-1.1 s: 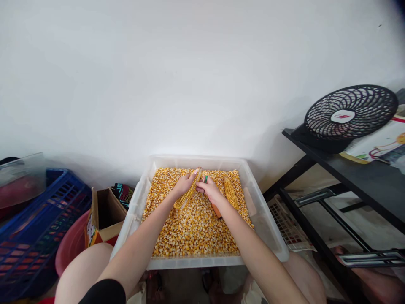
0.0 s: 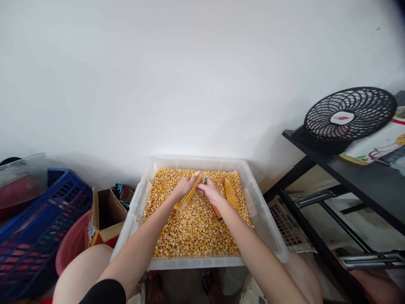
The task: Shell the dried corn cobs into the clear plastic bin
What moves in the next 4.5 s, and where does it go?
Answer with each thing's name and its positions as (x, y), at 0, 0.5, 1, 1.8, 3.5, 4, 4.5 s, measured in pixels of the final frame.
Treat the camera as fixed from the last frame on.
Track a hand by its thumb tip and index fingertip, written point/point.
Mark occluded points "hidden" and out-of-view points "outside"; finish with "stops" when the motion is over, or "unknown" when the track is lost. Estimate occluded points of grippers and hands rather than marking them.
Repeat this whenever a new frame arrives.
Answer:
dried yellow corn cob: (189, 194) (189, 194) (188, 194) (189, 194) (195, 169) (210, 190) (212, 190)
small green shelling tool: (205, 181) (206, 181) (204, 182) (204, 182) (206, 179) (224, 173) hidden
left hand: (198, 174)/(197, 182) (199, 176)/(196, 184) (198, 175)/(196, 184) (198, 174)/(197, 182) (192, 165)/(198, 168) (212, 183)/(212, 178) (216, 186)/(214, 187)
right hand: (196, 185)/(203, 183) (197, 186)/(202, 183) (196, 187)/(202, 185) (196, 187)/(201, 185) (198, 177)/(201, 180) (216, 168)/(215, 171) unknown

